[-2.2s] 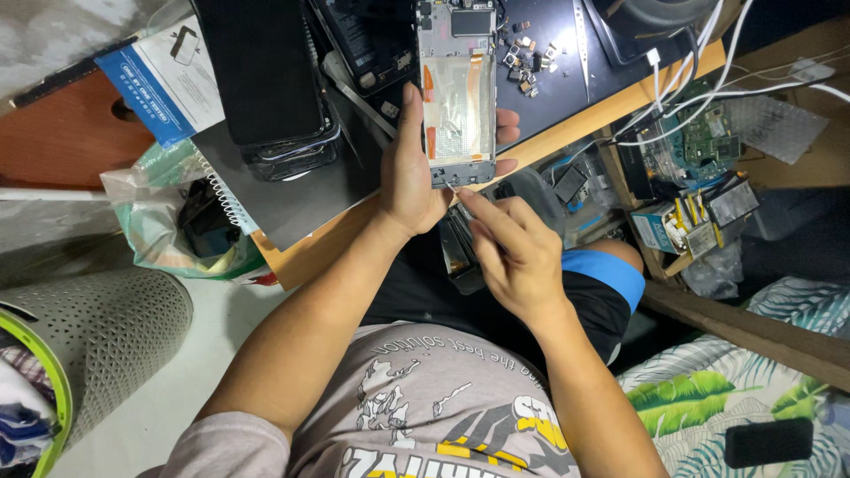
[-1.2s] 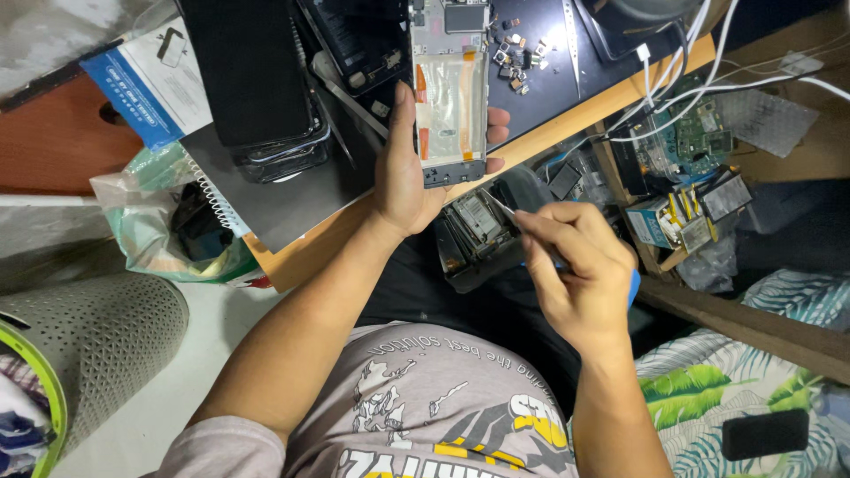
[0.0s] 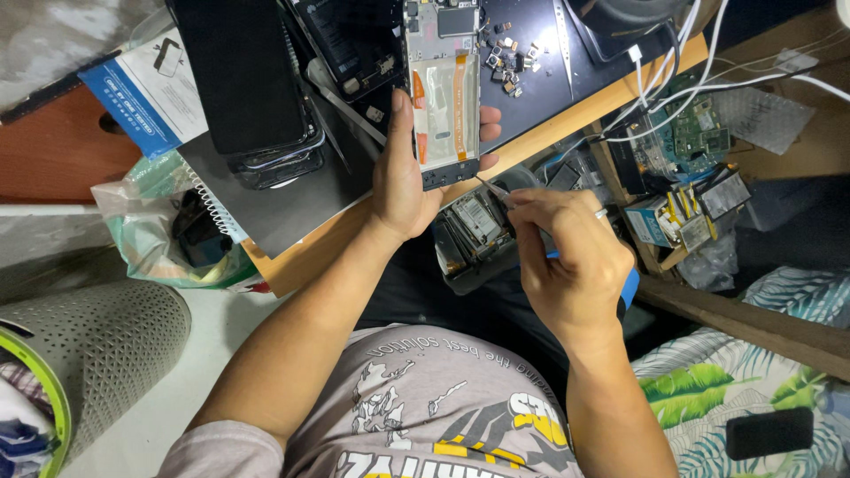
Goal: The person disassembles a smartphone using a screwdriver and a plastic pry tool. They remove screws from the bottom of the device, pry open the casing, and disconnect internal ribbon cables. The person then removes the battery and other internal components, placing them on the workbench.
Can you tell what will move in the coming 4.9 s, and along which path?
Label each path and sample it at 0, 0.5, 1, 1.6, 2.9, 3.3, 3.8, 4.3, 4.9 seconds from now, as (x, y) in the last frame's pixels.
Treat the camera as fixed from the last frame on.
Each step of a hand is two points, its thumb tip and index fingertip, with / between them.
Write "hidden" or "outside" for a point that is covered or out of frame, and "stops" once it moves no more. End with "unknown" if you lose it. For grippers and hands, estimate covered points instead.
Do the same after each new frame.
opened smartphone chassis with orange ribbon cable: (444, 88) (441, 86) (443, 88) (444, 89) (441, 87) (441, 89) (443, 90) (454, 94) (469, 100)
silver precision screwdriver with red cap: (509, 199) (514, 202) (516, 203) (518, 202) (485, 209) (450, 193) (481, 197) (510, 201) (496, 177)
left hand: (393, 96)/(472, 88) (388, 93)/(467, 84) (388, 94)/(469, 84) (391, 94)/(471, 85) (384, 92)/(472, 87) (385, 94)/(471, 87) (387, 93)/(471, 88) (397, 97)/(482, 98) (415, 103)/(489, 102)
right hand: (522, 209)/(521, 208) (505, 208)/(519, 190) (507, 210)/(520, 188) (514, 208)/(521, 188) (490, 220)/(497, 205) (465, 228)/(459, 192) (461, 244)/(441, 182) (491, 212)/(503, 197) (459, 198)/(480, 171)

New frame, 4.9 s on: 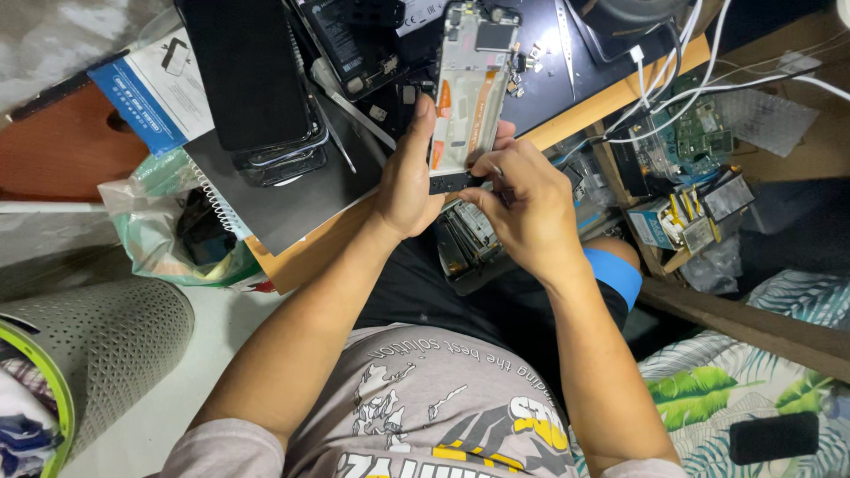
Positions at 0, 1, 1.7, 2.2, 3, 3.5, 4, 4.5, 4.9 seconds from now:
opened smartphone chassis with orange ribbon cable: (470, 98) (459, 90) (478, 85) (468, 82) (478, 73) (474, 72) (467, 70) stops
silver precision screwdriver with red cap: (497, 175) (486, 158) (498, 168) (495, 154) (495, 139) (488, 131) (482, 132) (483, 136) (514, 151)
small black phone speaker cover: (454, 182) (440, 172) (456, 174) (454, 167) (449, 160) (448, 157) (444, 155) (446, 157) (453, 155)
left hand: (417, 102)/(490, 101) (406, 77)/(484, 84) (423, 81)/(492, 84) (415, 69)/(489, 78) (431, 63)/(500, 76) (432, 58)/(490, 70) (420, 57)/(485, 73) (426, 60)/(479, 65) (411, 63)/(483, 74)
right hand: (460, 196)/(481, 170) (465, 196)/(474, 160) (467, 190)/(482, 161) (463, 184)/(480, 148) (462, 174)/(479, 150) (464, 168)/(475, 144) (459, 169)/(469, 139) (461, 168)/(469, 147) (462, 170)/(495, 137)

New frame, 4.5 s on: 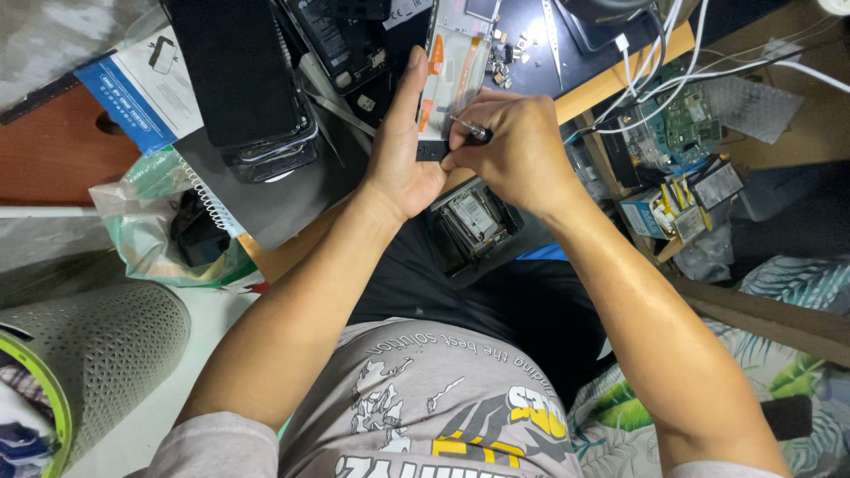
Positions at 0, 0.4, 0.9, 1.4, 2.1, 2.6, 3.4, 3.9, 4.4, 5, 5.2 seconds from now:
opened smartphone chassis with orange ribbon cable: (457, 66) (450, 66) (448, 61) (409, 55) (407, 146) (350, 245) (324, 246) (320, 241) (409, 106) (455, 64) (452, 58)
silver precision screwdriver with red cap: (471, 129) (503, 144) (530, 164) (528, 97) outside (536, 22) stops
long flat silver pry tool: (341, 113) (341, 113) (341, 113) (341, 113) (341, 113) (341, 113) (334, 106) (363, 70) (522, 165) (555, 238) (590, 219)
small black phone speaker cover: (436, 151) (443, 149) (460, 149) (437, 142) (425, 224) (363, 315) (347, 314) (342, 307) (424, 191) (451, 150) (448, 145)
left hand: (413, 54)/(467, 59) (398, 57)/(471, 67) (387, 67)/(477, 56) (352, 68)/(446, 45) (346, 151)/(441, 133) (288, 254)/(367, 225) (269, 259)/(346, 227) (264, 254)/(338, 221) (352, 108)/(435, 90) (402, 59)/(480, 56) (395, 60)/(479, 52)
right hand: (451, 163)/(459, 141) (453, 164)/(484, 130) (483, 175)/(499, 145) (546, 64)/(558, 42) (545, 25)/outside (363, 135)/(367, 123) (355, 128)/(358, 113) (385, 99)/(383, 77) (523, 186)/(524, 161) (551, 230)/(549, 208) (584, 195)/(571, 186)

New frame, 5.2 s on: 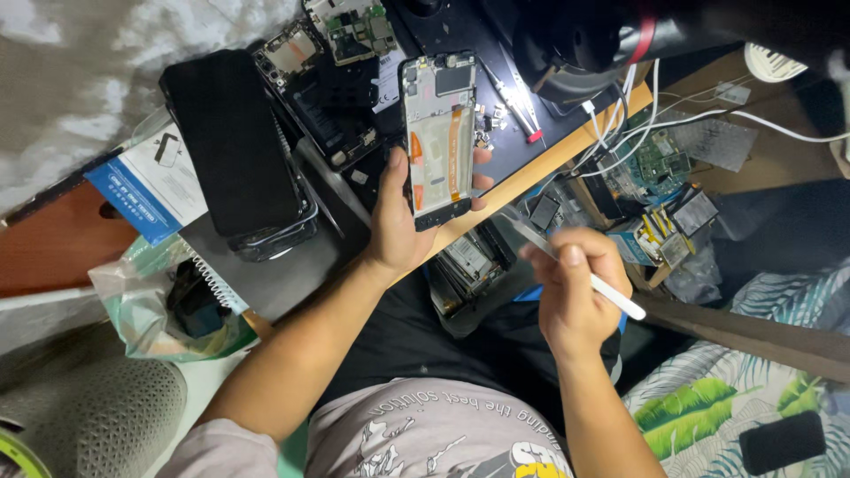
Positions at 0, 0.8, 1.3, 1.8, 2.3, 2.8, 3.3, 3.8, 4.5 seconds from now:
long flat silver pry tool: (579, 270) (550, 262) (556, 250) (556, 225) (551, 242) (541, 261) (556, 261) (542, 269) (538, 279)
left hand: (390, 149)/(463, 131) (379, 146)/(474, 166) (381, 148)/(475, 171) (382, 146)/(465, 156) (380, 143)/(468, 151) (377, 145)/(464, 151) (375, 141)/(466, 151) (383, 145)/(472, 156) (401, 155)/(472, 156)
right hand: (570, 251)/(558, 243) (519, 232)/(517, 218) (530, 221)/(518, 212) (531, 204)/(515, 201) (532, 214)/(518, 208) (519, 229)/(510, 219) (534, 235)/(524, 224) (512, 243)/(505, 233) (505, 254)/(501, 244)

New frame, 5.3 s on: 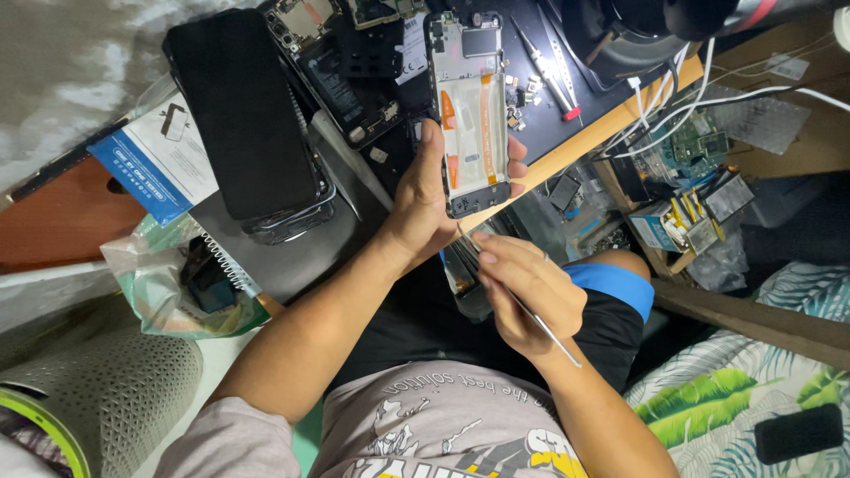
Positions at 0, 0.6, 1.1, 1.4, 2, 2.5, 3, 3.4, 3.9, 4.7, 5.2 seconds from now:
long flat silver pry tool: (519, 300) (503, 304) (570, 281) (563, 274) (566, 270) (614, 265) (625, 243) (627, 239) (616, 241) (621, 230) (616, 224)
small black phone speaker cover: (478, 200) (481, 199) (483, 192) (480, 189) (482, 188) (499, 192) (516, 200) (511, 199) (511, 200) (514, 197) (510, 192)
left hand: (420, 126)/(502, 126) (425, 137)/(506, 130) (413, 113)/(504, 109) (412, 109)/(499, 106) (414, 107)/(505, 109) (482, 151)/(515, 117) (510, 172)/(536, 152) (509, 171)/(538, 160) (508, 172)/(536, 161) (512, 168)/(541, 164) (508, 164)/(536, 156)
right hand: (483, 262)/(489, 252) (459, 251)/(472, 244) (518, 257)/(522, 246) (515, 255)/(514, 244) (525, 241)/(526, 230) (572, 239)/(580, 230) (588, 218)/(594, 207) (591, 217)/(595, 206) (584, 218)/(588, 205) (580, 200)/(573, 187) (579, 194)/(574, 182)

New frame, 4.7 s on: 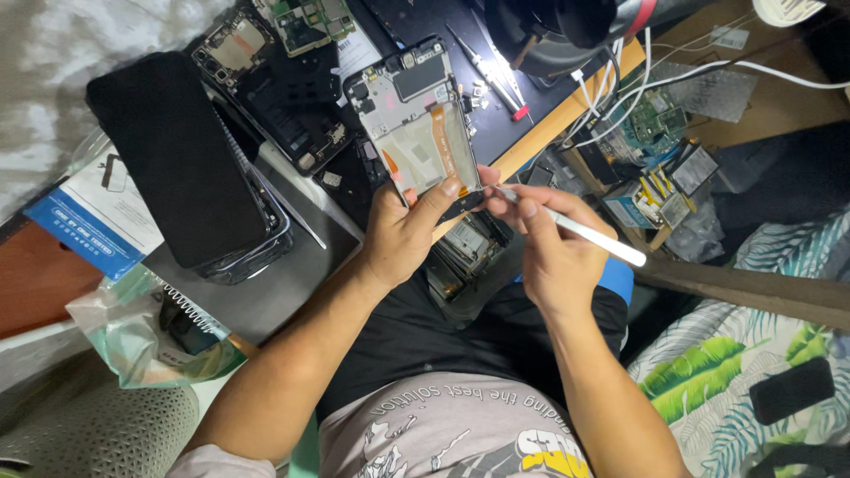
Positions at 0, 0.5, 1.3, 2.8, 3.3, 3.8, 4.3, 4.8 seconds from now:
opened smartphone chassis with orange ribbon cable: (414, 130) (412, 122) (417, 115) (411, 119) (418, 122) (422, 126) (423, 124) (343, 95)
long flat silver pry tool: (570, 226) (566, 220) (510, 220) (510, 244) (555, 195) (546, 201) (550, 194) (538, 181)
small black phone speaker cover: (460, 207) (457, 202) (438, 204) (470, 214) (488, 196) (498, 183) (498, 179) (485, 172)
left hand: (453, 179)/(482, 172) (450, 176)/(477, 164) (381, 145)/(456, 134) (365, 136)/(450, 139) (389, 146)/(457, 146) (451, 188)/(468, 162) (454, 183)/(468, 157) (364, 138)/(412, 119)
right hand: (527, 200)/(519, 189) (526, 195)/(520, 184) (461, 213)/(463, 178) (482, 227)/(497, 205) (496, 220)/(508, 200) (514, 199)/(505, 202) (513, 197)/(502, 198) (496, 194)/(494, 189)

